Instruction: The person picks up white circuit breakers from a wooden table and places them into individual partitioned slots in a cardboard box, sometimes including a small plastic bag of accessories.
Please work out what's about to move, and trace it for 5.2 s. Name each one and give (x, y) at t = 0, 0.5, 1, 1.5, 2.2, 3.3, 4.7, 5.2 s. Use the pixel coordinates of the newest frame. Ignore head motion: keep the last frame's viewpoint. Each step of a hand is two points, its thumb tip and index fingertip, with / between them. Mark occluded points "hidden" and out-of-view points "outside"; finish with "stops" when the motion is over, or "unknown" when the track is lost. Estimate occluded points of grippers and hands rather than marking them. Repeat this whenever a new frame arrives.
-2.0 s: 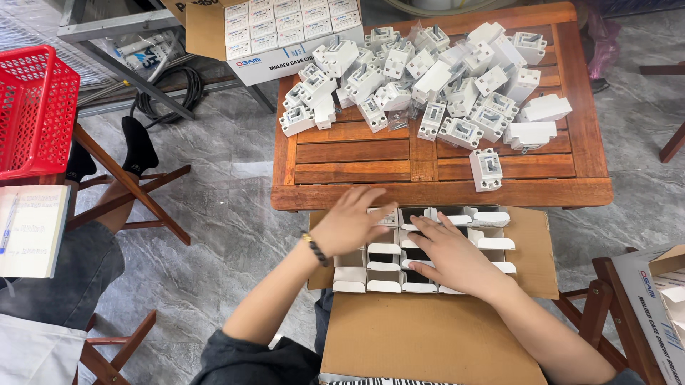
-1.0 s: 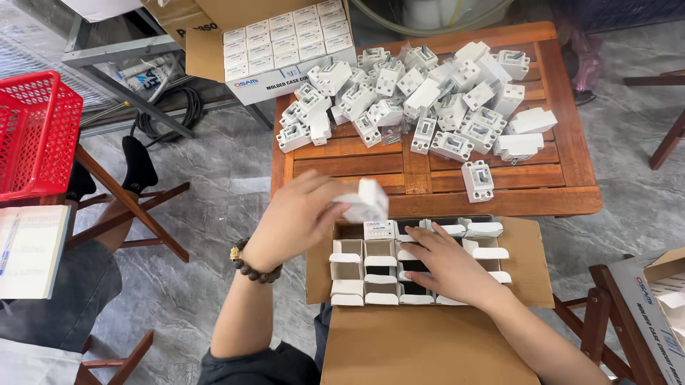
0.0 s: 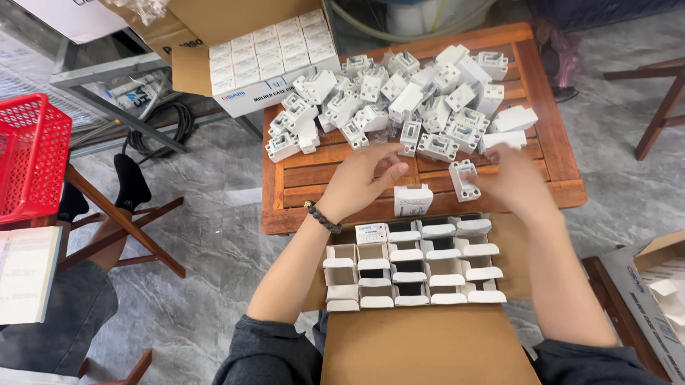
white circuit breaker: (464, 180) (463, 163) (413, 157) (411, 179) (424, 179) (405, 182) (431, 174) (415, 174)
left hand: (407, 166)/(404, 148) (385, 157)/(385, 148) (377, 138)/(399, 119) (425, 179)/(400, 154) (390, 171)/(423, 150) (430, 182)/(401, 159) (427, 197)/(410, 146) (416, 192)/(404, 156)
right hand: (463, 179)/(487, 157) (457, 186)/(479, 163) (415, 178)/(418, 139) (408, 192)/(398, 160) (401, 177)/(419, 165) (453, 182)/(402, 164) (471, 159)/(447, 152) (448, 159)/(450, 153)

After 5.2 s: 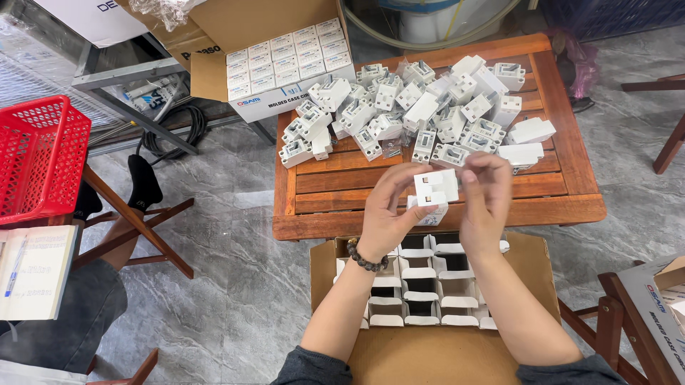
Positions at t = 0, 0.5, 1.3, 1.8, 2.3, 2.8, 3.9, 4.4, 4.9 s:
white circuit breaker: (437, 187) (434, 188) (441, 182) (452, 188) (429, 185) (427, 185) (452, 190) (454, 194) (415, 169)
left hand: (436, 206)/(425, 169) (439, 203)/(412, 178) (436, 196)/(411, 159) (442, 203)/(429, 174) (434, 200)/(410, 171) (441, 202)/(414, 166) (418, 225)/(441, 160) (442, 240)/(446, 163) (413, 188)/(396, 156)
right hand: (470, 173)/(473, 167) (427, 202)/(459, 173) (474, 174)/(470, 166) (457, 177)/(444, 169) (494, 170)/(450, 155) (457, 179)/(445, 160) (431, 188)/(457, 171) (462, 186)/(455, 169) (456, 184)/(449, 172)

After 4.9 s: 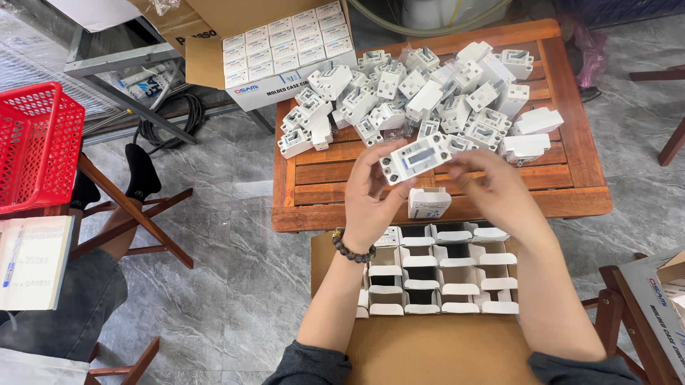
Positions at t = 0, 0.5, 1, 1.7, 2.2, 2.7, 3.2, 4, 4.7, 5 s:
small white product box: (428, 203) (425, 209) (433, 212) (424, 201) (420, 202) (417, 199) (414, 191) stops
white circuit breaker: (416, 159) (417, 161) (437, 184) (402, 176) (405, 183) (408, 179) (405, 180) (406, 181) stops
left hand: (414, 179)/(397, 146) (412, 181)/(399, 145) (425, 185)/(425, 163) (403, 185)/(401, 158) (405, 193)/(410, 167) (406, 189)/(419, 167) (397, 190)/(404, 175) (395, 191)/(409, 182) (387, 166)/(395, 151) (381, 137)/(389, 130)
right hand: (458, 175)/(451, 162) (432, 231)/(428, 222) (430, 221)/(426, 208) (435, 216)/(422, 203) (434, 214)/(416, 204) (428, 214)/(415, 200) (424, 218)/(421, 192) (427, 222)/(424, 189) stops

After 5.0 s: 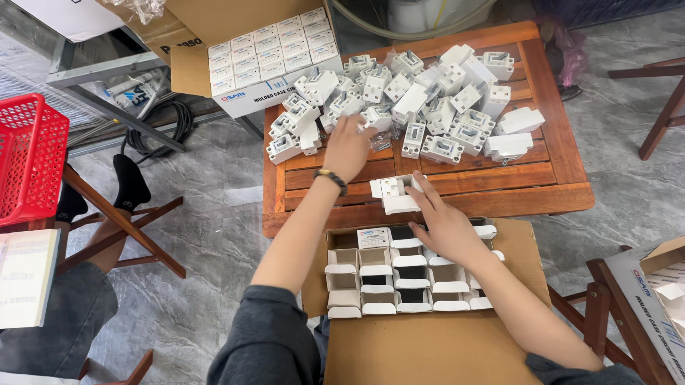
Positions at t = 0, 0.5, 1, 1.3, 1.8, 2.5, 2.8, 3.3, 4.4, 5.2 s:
small clear plastic bag of screws: (381, 140) (378, 135) (374, 129) (410, 164) (404, 174) (411, 190) (417, 186) (409, 195) stops
left hand: (368, 141)/(375, 133) (387, 145)/(387, 137) (364, 138)/(376, 138) (406, 178)/(409, 175) (395, 174)/(397, 167) (400, 187)/(396, 156) (411, 205)/(417, 201) (411, 200)/(406, 195) (411, 203)/(416, 197) (407, 194)/(396, 179)
right hand: (414, 227)/(407, 191) (413, 226)/(406, 191) (436, 198)/(422, 167) (424, 176)/(414, 162) (420, 190)/(417, 162) (422, 193)/(424, 190) (425, 188)/(425, 187) (422, 191)/(419, 184) stops

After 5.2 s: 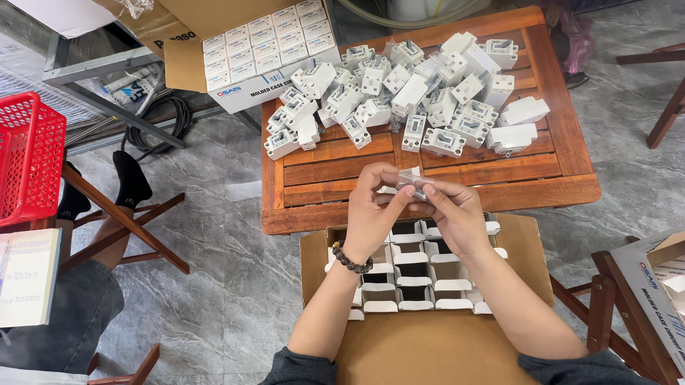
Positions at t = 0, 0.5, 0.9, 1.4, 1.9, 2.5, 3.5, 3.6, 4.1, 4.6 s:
small clear plastic bag of screws: (415, 186) (417, 191) (412, 194) (380, 171) hidden hidden hidden hidden hidden hidden
left hand: (409, 186)/(397, 172) (416, 200)/(420, 179) (411, 193)/(413, 184) (374, 170)/(369, 166) (397, 177)/(400, 173) (399, 173)/(402, 170) (371, 180)/(374, 164) (375, 183)/(379, 167) (389, 180)/(388, 169) (379, 200)/(389, 185)
right hand: (426, 186)/(420, 180) (432, 184)/(426, 180) (423, 191)/(417, 184) (403, 201)/(402, 183) (408, 214)/(406, 208) (408, 215)/(405, 209) (433, 171)/(421, 156) (426, 175)/(415, 161) (409, 177)/(408, 165) (431, 185)/(409, 174)

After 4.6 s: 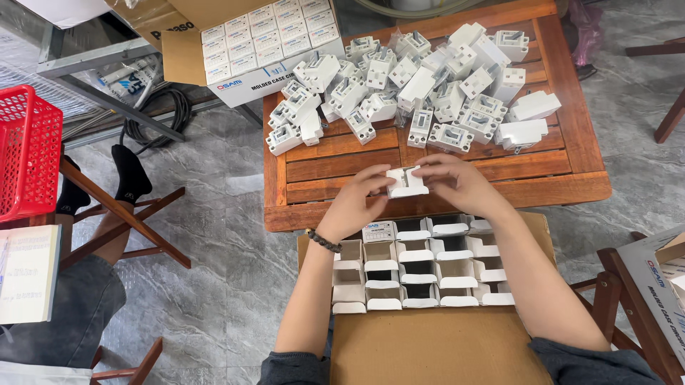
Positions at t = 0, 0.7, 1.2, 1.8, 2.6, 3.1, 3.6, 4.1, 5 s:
small white product box: (406, 183) (405, 185) (405, 184) (404, 184) (403, 186) (404, 188) (403, 189) (387, 193) (341, 244)
left hand: (384, 199)/(395, 184) (398, 173)/(399, 169) (396, 167)/(398, 166) (397, 166)/(398, 166) (400, 169)/(401, 170) (403, 170)/(402, 169) (400, 171)/(403, 166) (382, 207)/(375, 182) (332, 256)/(339, 236)
right hand: (437, 184)/(415, 173) (412, 173)/(407, 163) (413, 168)/(413, 163) (412, 166)/(414, 159) (410, 170)/(410, 170) (408, 173)/(410, 171) (408, 172)/(411, 169) (414, 169)/(412, 170) (375, 304)/(360, 272)

